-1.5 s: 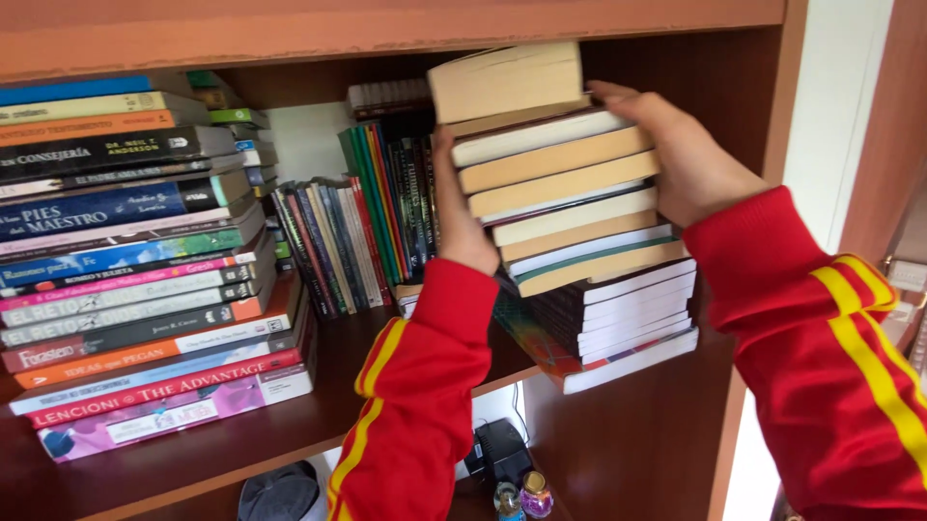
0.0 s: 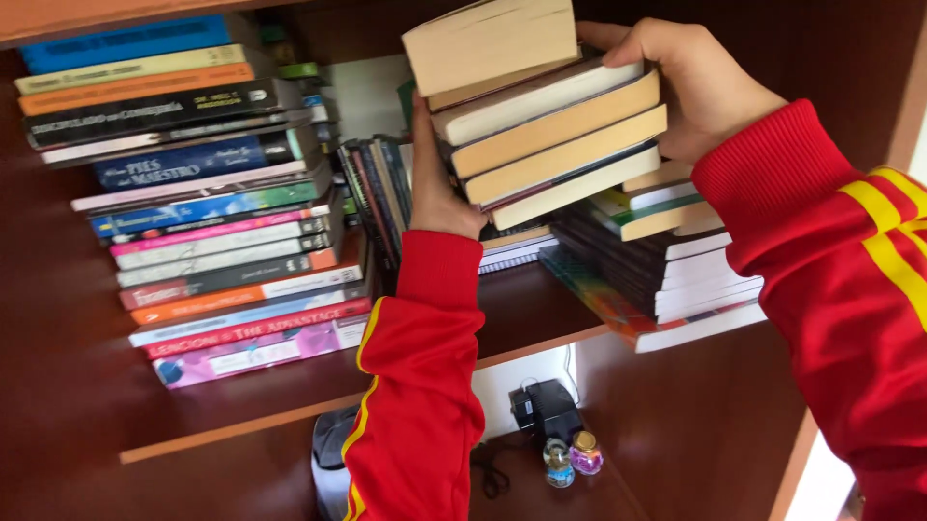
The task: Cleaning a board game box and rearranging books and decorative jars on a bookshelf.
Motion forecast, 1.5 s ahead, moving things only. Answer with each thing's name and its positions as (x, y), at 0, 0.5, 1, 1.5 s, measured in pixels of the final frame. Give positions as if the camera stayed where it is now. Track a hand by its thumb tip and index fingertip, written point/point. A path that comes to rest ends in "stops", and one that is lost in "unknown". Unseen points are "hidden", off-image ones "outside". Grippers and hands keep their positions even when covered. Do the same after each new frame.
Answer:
stack of books topped by a yellow dictionary: (536, 113) (478, 255) (649, 405) outside
left hand: (412, 96)/(462, 81) (389, 242)/(416, 200) (515, 403)/(552, 373) outside
right hand: (613, 58)/(562, 30) (569, 245)/(532, 178) unknown

